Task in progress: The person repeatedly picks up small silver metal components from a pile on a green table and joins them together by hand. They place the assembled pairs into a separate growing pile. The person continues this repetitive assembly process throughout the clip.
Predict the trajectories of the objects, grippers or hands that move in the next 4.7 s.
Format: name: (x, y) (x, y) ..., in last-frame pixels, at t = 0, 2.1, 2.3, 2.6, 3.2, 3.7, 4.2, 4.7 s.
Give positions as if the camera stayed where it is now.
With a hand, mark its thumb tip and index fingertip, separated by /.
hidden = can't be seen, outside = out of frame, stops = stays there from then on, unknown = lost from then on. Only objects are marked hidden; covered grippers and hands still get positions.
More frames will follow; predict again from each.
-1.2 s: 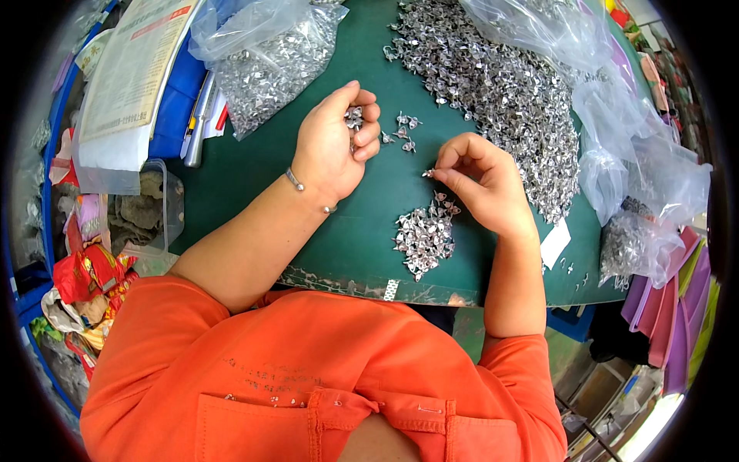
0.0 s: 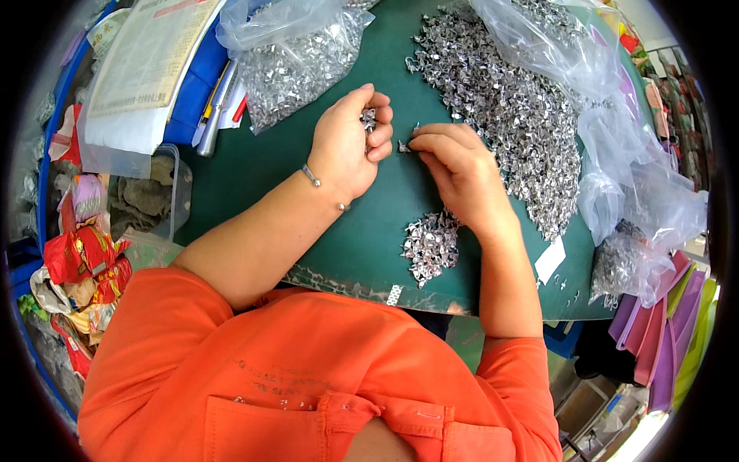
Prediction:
handful of silver metal components: (368, 119) (367, 120) (367, 120) (367, 120) (390, 143) (381, 129) hidden hidden
small silver metal component: (403, 147) (430, 178) (431, 177) hidden hidden hidden hidden hidden
small silver metal component: hidden (419, 134) (419, 134) (419, 134) (427, 134) (432, 149) stops
small silver metal component: hidden (429, 132) (429, 132) (429, 132) (429, 132) (429, 132) (429, 132) (452, 160)
right hand: (426, 154)/(419, 146) (441, 176)/(442, 165) (450, 169)/(451, 160) (440, 182)/(442, 176) (439, 144)/(432, 132) (476, 154)/(470, 141) (493, 180)/(491, 172) (460, 172)/(455, 162)

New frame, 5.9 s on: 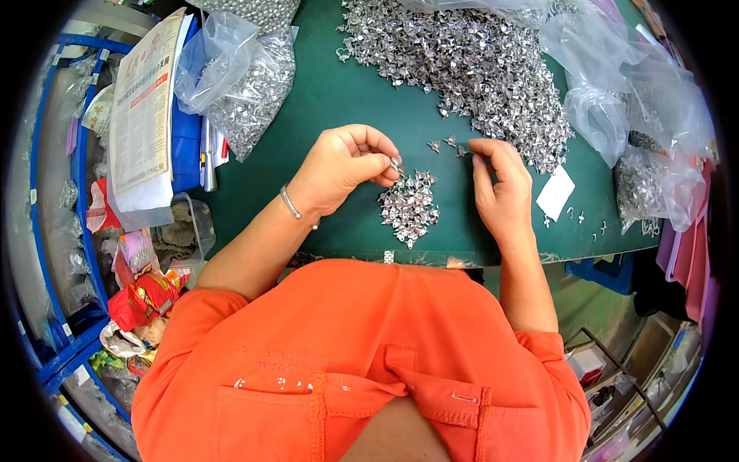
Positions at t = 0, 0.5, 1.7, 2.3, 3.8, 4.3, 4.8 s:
small silver metal component: hidden hidden hidden hidden (452, 158) (434, 188) hidden
left hand: (389, 159)/(394, 154) (421, 166)/(426, 142) (438, 149)/(440, 142) (398, 135)/(406, 127) (415, 144)/(425, 133) (414, 139)/(422, 131) (415, 134)/(416, 130)
right hand: (479, 157)/(475, 144) (464, 153)/(462, 147) (460, 163)/(465, 156) (484, 164)/(482, 156) (475, 158)/(471, 150) (443, 179)/(441, 171) (449, 148)/(449, 140)

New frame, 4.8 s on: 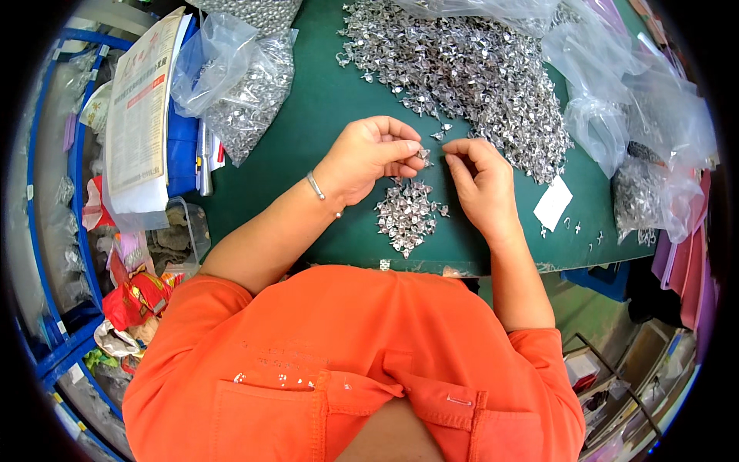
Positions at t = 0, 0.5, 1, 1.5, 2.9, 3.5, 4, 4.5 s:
left hand: (414, 143)/(416, 139) (414, 174)/(413, 159) (407, 153)/(411, 148) (407, 157)/(409, 147) (406, 160)/(413, 158) (222, 59)/(222, 49) (409, 141)/(418, 131) (397, 128)/(407, 119)
right hand: (449, 158)/(448, 150) (433, 171)/(431, 160) (440, 144)/(437, 135) (445, 161)/(444, 149) (449, 149)/(438, 135) (435, 154)/(432, 146) (433, 159)/(432, 151) (459, 146)/(456, 136)

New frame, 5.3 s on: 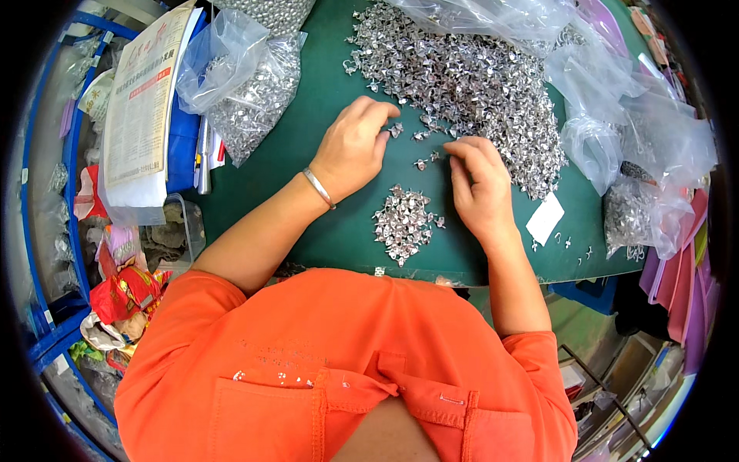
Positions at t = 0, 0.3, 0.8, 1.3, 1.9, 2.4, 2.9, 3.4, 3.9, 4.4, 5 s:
small silver metal component: (395, 129) (395, 128) (402, 137) (409, 146) (402, 158) hidden hidden hidden hidden hidden hidden
small silver metal component: (420, 135) (420, 135) (420, 135) (420, 135) (420, 135) (420, 135) (420, 135) (402, 149) (409, 172) hidden hidden
left hand: (386, 133)/(397, 120) (412, 173)/(419, 158) (415, 149)/(417, 135) (402, 146)/(408, 138) (396, 155)/(406, 149) (393, 199)/(397, 190) (393, 153)/(396, 132) (399, 145)/(407, 142) (404, 170)/(410, 168) (388, 151)/(391, 139) (398, 157)/(405, 148)
right hand: (452, 164)/(445, 148) (426, 175)/(426, 163) (435, 161)/(434, 151) (440, 178)/(440, 170) (434, 155)/(434, 149) (425, 189)/(424, 183) (426, 151)/(424, 143) (435, 161)/(430, 150) (424, 196)/(424, 188) (441, 158)/(427, 137) (429, 164)/(427, 152)

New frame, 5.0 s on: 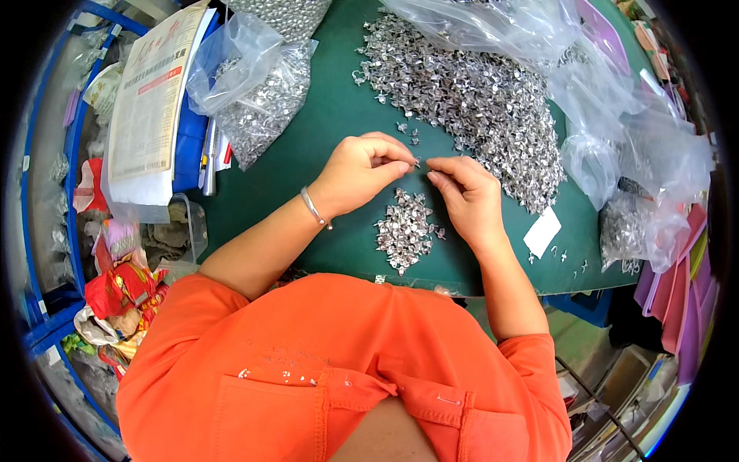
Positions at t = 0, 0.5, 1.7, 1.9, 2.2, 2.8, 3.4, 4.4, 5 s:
small silver metal component: (416, 172) (415, 181) (432, 179) (437, 183) hidden hidden hidden hidden hidden
small silver metal component: hidden hidden hidden hidden hidden (411, 139) hidden (423, 173) hidden
small silver metal component: hidden hidden hidden hidden hidden hidden (426, 156) (435, 181) hidden
left hand: (403, 168)/(409, 159) (407, 175)/(414, 156) (407, 167)/(415, 164) (406, 165)/(415, 165) (405, 165)/(412, 164) (404, 203)/(411, 195) (401, 150)/(407, 141) (412, 175)/(415, 163) (397, 182)/(406, 166)
right hand: (432, 176)/(431, 164) (426, 181)/(422, 171) (440, 178)/(431, 169) (439, 186)/(431, 178) (429, 171)/(418, 156) (436, 170)/(431, 158) (436, 200)/(433, 188) (438, 191)/(435, 181) (467, 182)/(459, 154)

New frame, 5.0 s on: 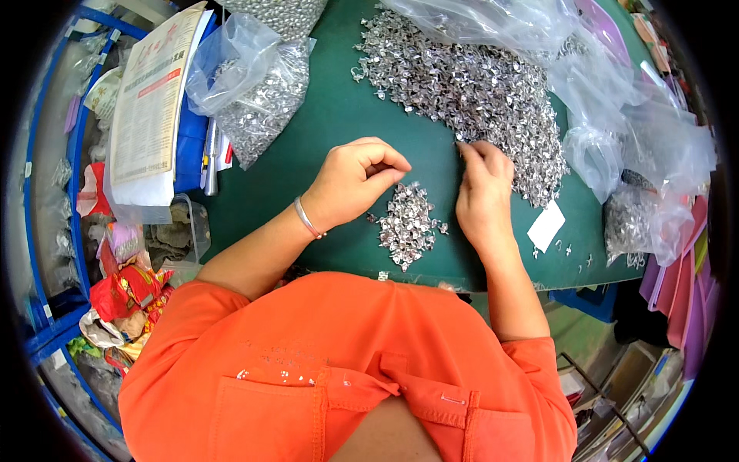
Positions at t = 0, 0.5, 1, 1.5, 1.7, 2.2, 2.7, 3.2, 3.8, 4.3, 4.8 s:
small silver metal component: hidden hidden (412, 184) (412, 184) (410, 179) (406, 167) (410, 174) (389, 171) (385, 173) stops
small silver metal component: hidden hidden (444, 159) (444, 159) (444, 159) (444, 159) (444, 159) (444, 159) (444, 159) (437, 173) (431, 174)
left hand: (397, 178)/(405, 162) (411, 207)/(416, 200) (414, 161)/(424, 154) (401, 166)/(409, 160) (407, 181)/(409, 168) (410, 175)/(413, 165) (407, 167)/(414, 167) (394, 148)/(410, 159) (390, 148)/(406, 155) stops
right hand: (467, 176)/(459, 148) (458, 182)/(454, 172) (468, 180)/(467, 172) (456, 188)/(459, 182) (455, 191)/(456, 188) (450, 199)/(449, 188) (452, 197)/(452, 186) (448, 174)/(451, 167) (433, 189)/(438, 178) (453, 184)/(452, 178) (446, 185)/(446, 178)

